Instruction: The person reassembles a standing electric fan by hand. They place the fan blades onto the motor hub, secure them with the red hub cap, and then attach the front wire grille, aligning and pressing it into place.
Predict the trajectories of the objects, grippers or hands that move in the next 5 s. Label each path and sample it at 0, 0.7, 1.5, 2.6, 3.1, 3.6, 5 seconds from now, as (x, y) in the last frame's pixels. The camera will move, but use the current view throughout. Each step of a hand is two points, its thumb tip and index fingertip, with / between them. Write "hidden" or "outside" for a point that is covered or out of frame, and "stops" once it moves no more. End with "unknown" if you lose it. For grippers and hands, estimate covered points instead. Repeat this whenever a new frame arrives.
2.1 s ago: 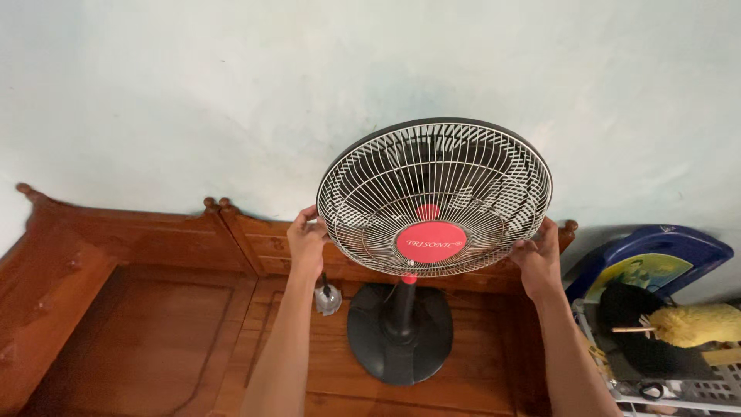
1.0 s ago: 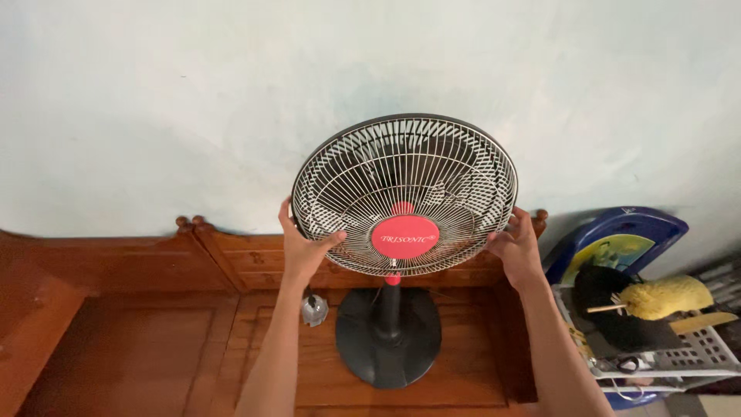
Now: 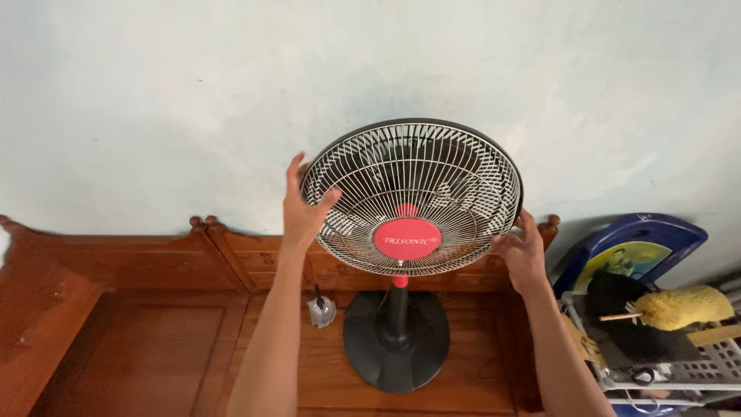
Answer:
round wire fan grille with red badge: (410, 202) (406, 199) (398, 189) (408, 192) (417, 182) (422, 175) (433, 181)
left hand: (338, 189)/(304, 159) (346, 222)/(304, 183) (338, 214)/(291, 190) (354, 229)/(304, 201) (361, 218)/(310, 195) (366, 211)/(321, 187) (377, 263)/(362, 256)
right hand: (496, 238)/(510, 207) (494, 175)/(513, 147) (482, 242)/(493, 206) (463, 257)/(470, 232) (448, 266)/(452, 247) (455, 250)/(458, 242) (452, 259)/(461, 236)

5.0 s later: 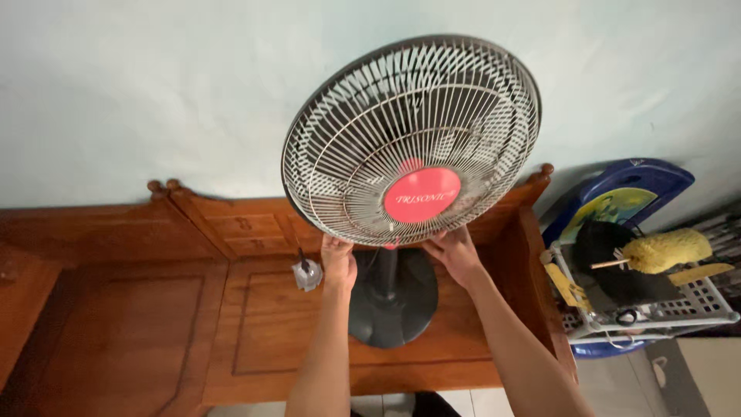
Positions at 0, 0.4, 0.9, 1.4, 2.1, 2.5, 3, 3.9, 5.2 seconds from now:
round wire fan grille with red badge: (413, 148) (400, 163) (395, 180) (414, 175) (418, 168) (418, 172) (412, 170) (398, 180) (400, 183)
left hand: (353, 238)/(337, 232) (341, 244)/(330, 234) (306, 156)/(278, 115) (377, 143)/(339, 97) (386, 138)/(345, 94) (402, 119)/(364, 85) (407, 102)/(388, 84) (419, 113)/(369, 76) (469, 114)/(441, 98)
right hand: (434, 233)/(443, 208) (478, 212)/(509, 174) (473, 175)/(515, 120) (470, 131)/(493, 90) (409, 135)/(428, 94) (415, 116)/(436, 92) (421, 115)/(440, 93) (487, 103)/(486, 120) (520, 123)/(503, 124)

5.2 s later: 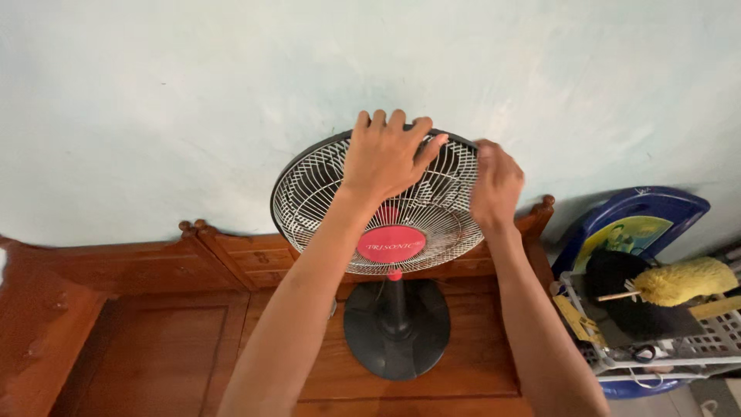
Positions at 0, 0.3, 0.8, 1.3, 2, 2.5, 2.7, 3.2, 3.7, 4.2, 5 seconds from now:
round wire fan grille with red badge: (386, 205) (382, 203) (388, 203) (391, 201) (396, 215) (407, 199) (401, 197) (398, 195) (401, 190) (392, 204) (395, 201)
left hand: (440, 141)/(417, 128) (426, 170)/(403, 119) (375, 180)/(340, 131) (358, 182)/(326, 140) (335, 183)/(307, 153) (328, 204)/(297, 179) (316, 209)/(298, 189) (328, 232)/(294, 186) (333, 232)/(298, 188) (333, 221)/(286, 153) (342, 208)/(296, 143)
right hand: (492, 147)/(481, 148) (455, 136)/(454, 132) (392, 173)/(417, 119) (426, 165)/(456, 123) (470, 203)/(493, 161) (485, 201)/(507, 161) (479, 211)/(501, 173) (466, 230)/(505, 180) (477, 221)/(506, 187) (458, 223)/(511, 170) (456, 206)/(500, 148)

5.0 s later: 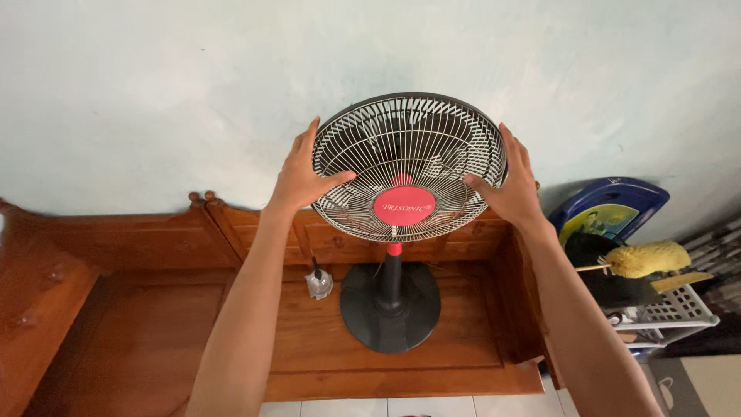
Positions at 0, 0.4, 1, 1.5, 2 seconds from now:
round wire fan grille with red badge: (406, 171) (399, 165) (395, 158) stops
left hand: (357, 178)/(315, 116) (323, 164)/(312, 132) (314, 158)/(318, 149) stops
right hand: (463, 179)/(506, 124) (488, 173)/(498, 139) (505, 167)/(498, 148) (499, 168)/(496, 146) (498, 169)/(497, 147)

